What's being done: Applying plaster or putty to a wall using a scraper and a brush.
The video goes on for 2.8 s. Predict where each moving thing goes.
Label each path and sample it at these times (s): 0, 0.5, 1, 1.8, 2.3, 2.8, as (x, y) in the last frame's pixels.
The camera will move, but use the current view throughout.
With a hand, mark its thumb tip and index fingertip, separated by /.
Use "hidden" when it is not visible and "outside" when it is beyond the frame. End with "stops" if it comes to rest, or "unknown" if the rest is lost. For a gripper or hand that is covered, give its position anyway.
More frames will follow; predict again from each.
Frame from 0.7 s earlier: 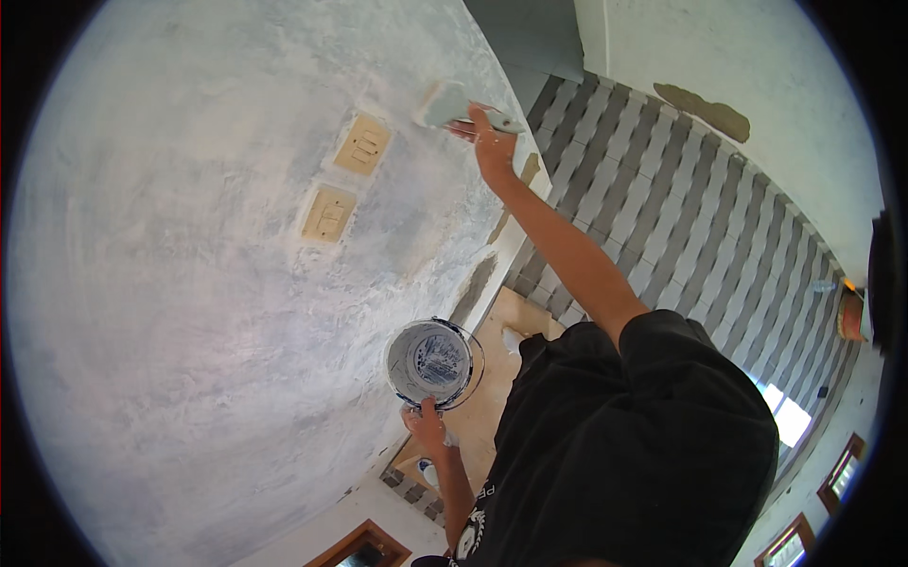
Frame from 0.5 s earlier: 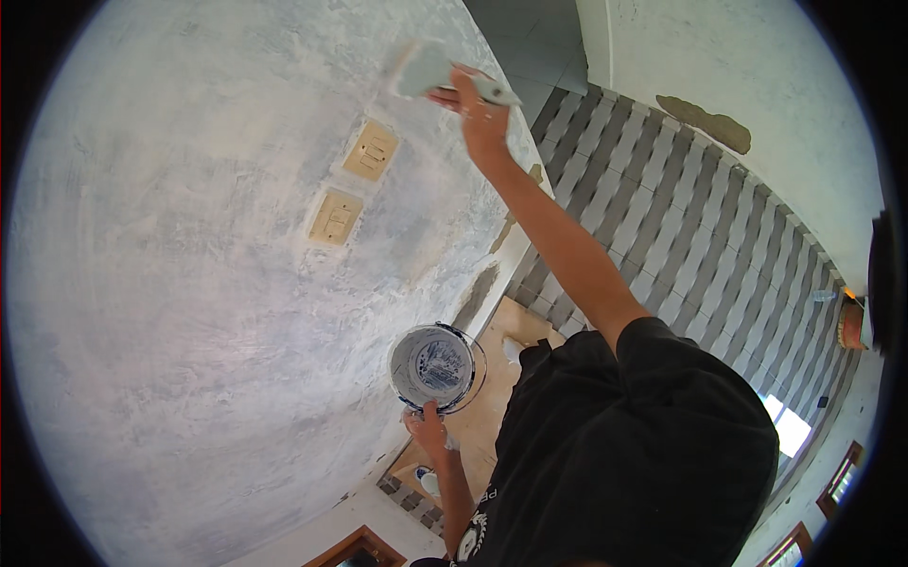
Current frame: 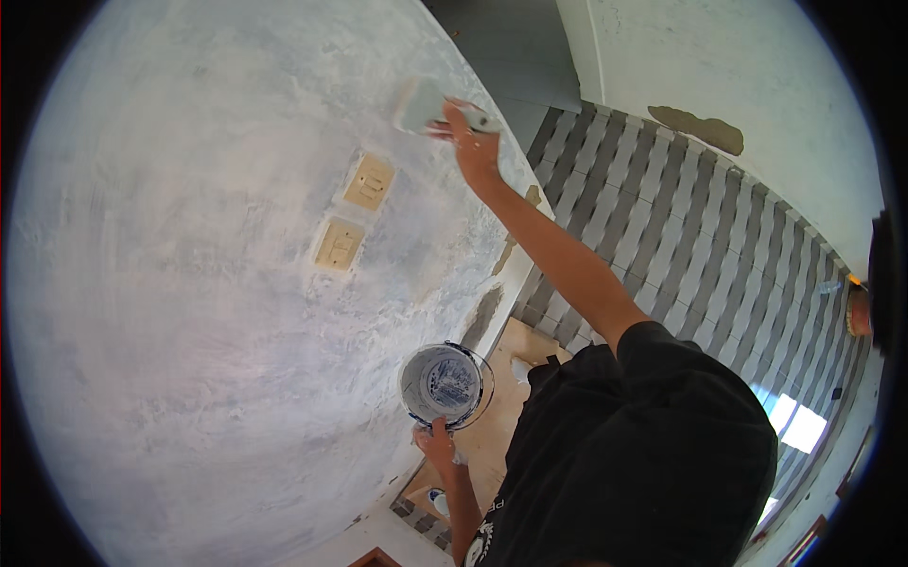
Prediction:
wide paint brush: (434, 111) (550, 213) (637, 243) (627, 345) (668, 397) (723, 375)
plaster-coated bucket with wire handle: (441, 386) (458, 397) (500, 400) (586, 425) (645, 441) (698, 427)
left hand: (438, 421)/(428, 418) (451, 433)/(439, 429) (492, 428)/(485, 427) (594, 452)/(581, 456) (651, 460)/(634, 466) (702, 445)/(686, 452)
right hand: (448, 110)/(445, 104) (555, 206)/(555, 208) (657, 240)/(649, 239) (647, 326)/(637, 331) (680, 377)/(675, 380) (740, 351)/(732, 355)

